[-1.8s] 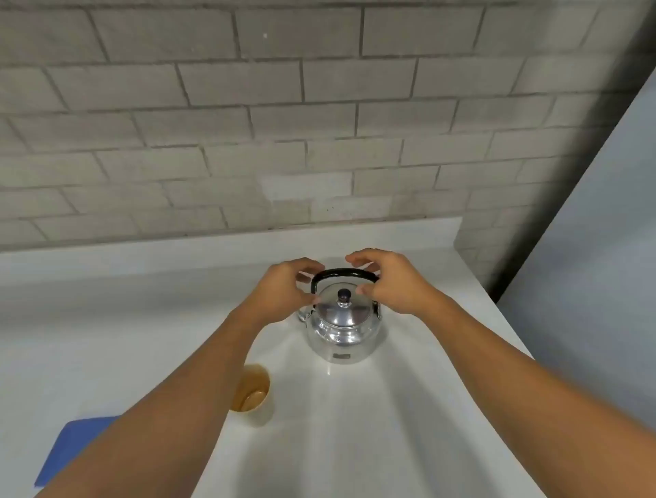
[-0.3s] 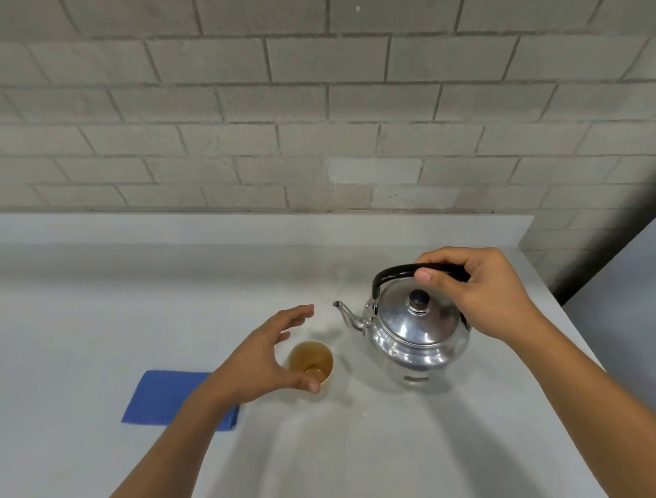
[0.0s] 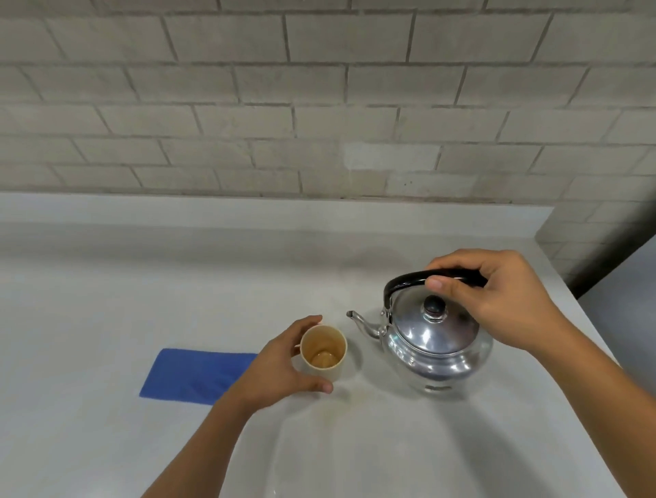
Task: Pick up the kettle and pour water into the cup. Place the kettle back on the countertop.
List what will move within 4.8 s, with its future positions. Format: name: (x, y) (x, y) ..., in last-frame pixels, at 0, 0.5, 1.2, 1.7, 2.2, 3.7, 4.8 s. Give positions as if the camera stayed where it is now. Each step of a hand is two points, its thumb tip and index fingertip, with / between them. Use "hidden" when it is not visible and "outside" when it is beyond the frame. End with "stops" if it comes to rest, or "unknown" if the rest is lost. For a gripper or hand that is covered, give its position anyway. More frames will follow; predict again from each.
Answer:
silver kettle with black handle: (436, 339) (433, 347) (439, 341) (445, 339) (447, 334) (436, 351) (420, 304)
left hand: (337, 391)/(325, 319) (337, 379)/(325, 326) (336, 379)/(326, 328) (337, 379)/(325, 327) (336, 379)/(326, 327) (336, 381)/(326, 327) (392, 267)/(398, 250)
right hand: (429, 282)/(426, 276) (400, 301)/(397, 296) (384, 302)/(385, 302) (385, 300)/(384, 300) (380, 298)/(383, 297) (411, 300)/(409, 296) (429, 252)/(426, 248)

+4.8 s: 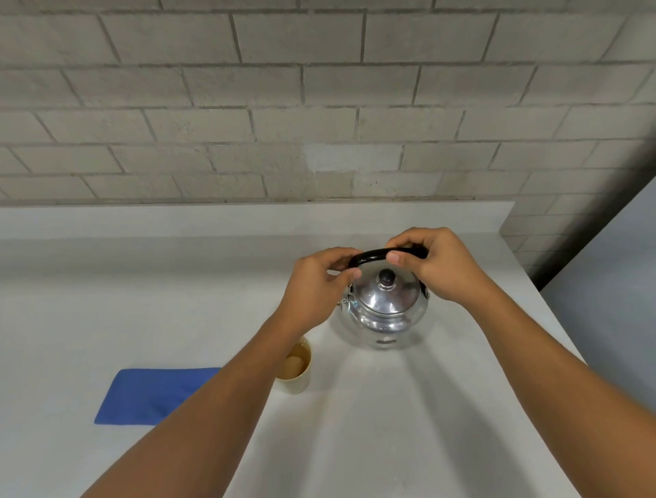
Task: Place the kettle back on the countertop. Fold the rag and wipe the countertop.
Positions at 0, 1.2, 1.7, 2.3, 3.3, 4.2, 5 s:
blue rag: (159, 395) (159, 395) (159, 395) (153, 401) (209, 474) (343, 493) (378, 398)
left hand: (354, 271)/(359, 253) (333, 275)/(335, 250) (186, 349)/(194, 335) (126, 385)/(145, 365) (176, 443)/(188, 442) (273, 473)/(277, 460) (201, 459)/(215, 413)
right hand: (388, 255)/(385, 251) (374, 251)/(370, 240) (206, 333)/(202, 321) (197, 383)/(207, 371) (276, 444)/(263, 431) (377, 450)/(381, 428) (356, 394)/(380, 364)

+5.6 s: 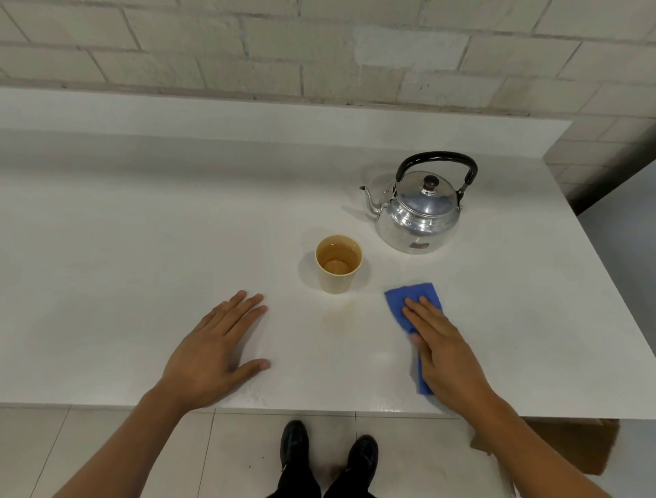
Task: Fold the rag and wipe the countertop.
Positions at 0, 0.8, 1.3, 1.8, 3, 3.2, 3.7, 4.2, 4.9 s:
blue rag: (419, 329) (385, 337) (354, 362) (291, 363) (414, 307) (384, 320) (426, 300) (361, 348) (369, 350)
left hand: (267, 357)/(262, 304) (268, 357)/(261, 302) (268, 357)/(261, 303) (243, 344)/(258, 306) (260, 348)/(260, 304) (261, 349)/(261, 304) (262, 349)/(261, 305) (270, 339)/(266, 307) (352, 365)/(346, 347)
right hand: (416, 339)/(410, 309) (375, 346)/(370, 313) (362, 378)/(340, 354) (296, 391)/(273, 358) (406, 314)/(402, 287) (373, 328)/(369, 299) (417, 306)/(416, 279) (353, 330)/(362, 304) (386, 310)/(380, 291)

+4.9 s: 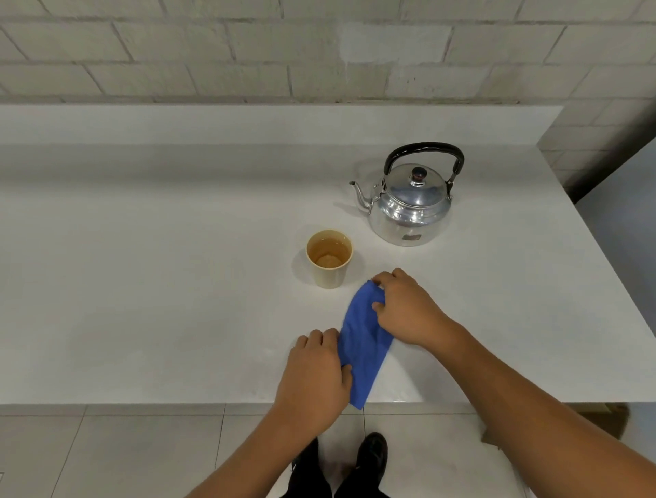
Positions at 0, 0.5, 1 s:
blue rag: (364, 342) (310, 367) (206, 303)
left hand: (347, 357)/(342, 340) (260, 365)/(263, 365) (166, 288)/(154, 275)
right hand: (379, 302)/(374, 284) (347, 350)/(364, 355) (250, 303)/(256, 305)

